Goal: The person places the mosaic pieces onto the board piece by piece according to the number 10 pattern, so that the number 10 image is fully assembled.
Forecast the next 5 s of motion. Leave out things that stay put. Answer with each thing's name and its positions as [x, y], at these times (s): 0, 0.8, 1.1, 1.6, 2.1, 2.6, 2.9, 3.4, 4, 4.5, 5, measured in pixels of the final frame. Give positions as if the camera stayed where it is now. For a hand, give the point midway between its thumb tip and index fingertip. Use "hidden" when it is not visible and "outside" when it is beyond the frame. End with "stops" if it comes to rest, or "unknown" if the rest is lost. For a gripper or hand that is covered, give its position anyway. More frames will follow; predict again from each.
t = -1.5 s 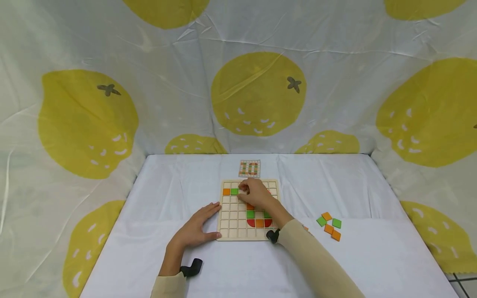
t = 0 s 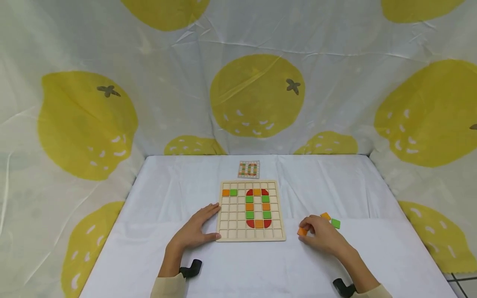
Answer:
orange square tile: [303, 232] [284, 216] [266, 204] [244, 199] [234, 199] stops
right hand: [295, 234] [276, 217] [258, 207] [236, 201] [227, 200] [226, 201] [227, 200] [242, 197] [283, 205] [318, 214] [330, 223]

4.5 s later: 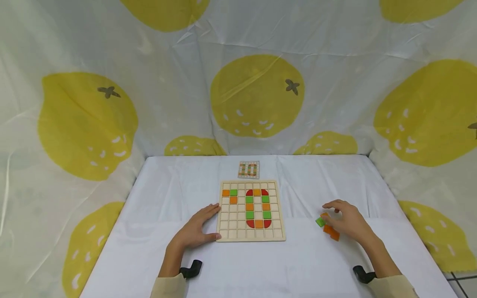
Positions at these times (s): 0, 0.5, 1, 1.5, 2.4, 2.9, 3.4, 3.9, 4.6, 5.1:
green square tile: [335, 223] [335, 223] [335, 222] [308, 205] [246, 202] [233, 203] [233, 207] stops
right hand: [318, 214] [330, 223] [330, 224] [303, 209] [240, 204] [227, 206] [227, 209] [232, 206] [267, 207] [302, 219]

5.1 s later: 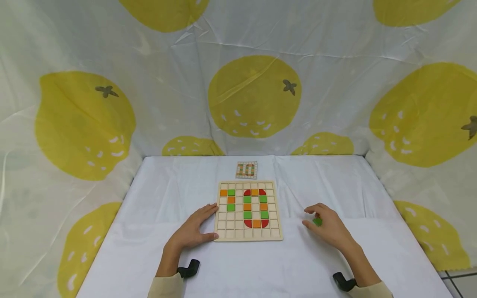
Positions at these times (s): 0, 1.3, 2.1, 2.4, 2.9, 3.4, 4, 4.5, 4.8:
orange square tile: hidden [331, 236] [284, 209] [262, 206] [237, 212] [230, 215] stops
right hand: [299, 219] [326, 239] [279, 212] [256, 209] [230, 214] [225, 216] [227, 215] [251, 208] [270, 210]

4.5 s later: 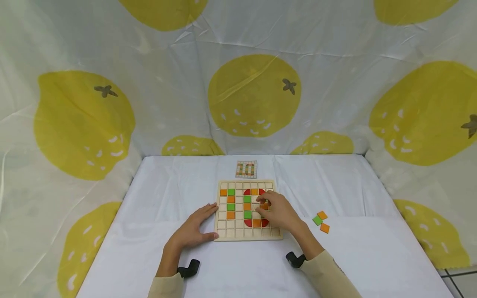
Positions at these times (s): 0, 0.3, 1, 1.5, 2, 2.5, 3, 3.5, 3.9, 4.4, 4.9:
green square tile: [317, 220] [317, 220] [317, 220] [315, 222] [311, 220] [296, 212] [267, 210] [239, 220] [231, 223] stops
right hand: [252, 207] [270, 209] [308, 221] [311, 223] [308, 223] [290, 214] [262, 212] [234, 222] [226, 225] stops

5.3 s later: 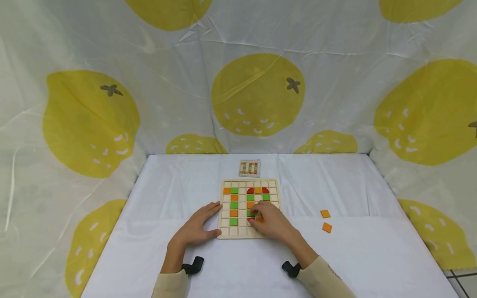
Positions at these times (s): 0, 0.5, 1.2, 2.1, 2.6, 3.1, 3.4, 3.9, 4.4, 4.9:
orange square tile: [326, 214] [325, 213] [325, 213] [318, 208] [285, 208] [248, 213] [232, 219] [224, 223] stops
right hand: [245, 219] [287, 211] [320, 214] [312, 210] [278, 210] [241, 215] [225, 221] [218, 225] [218, 223] [239, 218]

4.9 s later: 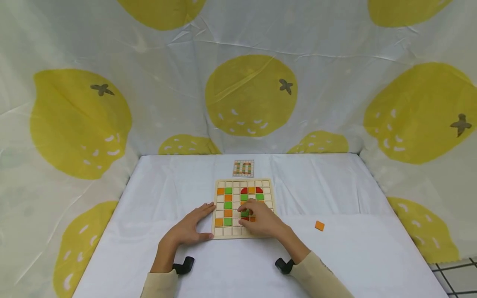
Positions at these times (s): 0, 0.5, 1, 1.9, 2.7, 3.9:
orange square tile: [320, 226] [320, 226] [320, 226] [318, 223] [276, 209] [236, 221]
right hand: [234, 218] [277, 216] [308, 224] [312, 225] [269, 212] [229, 224]

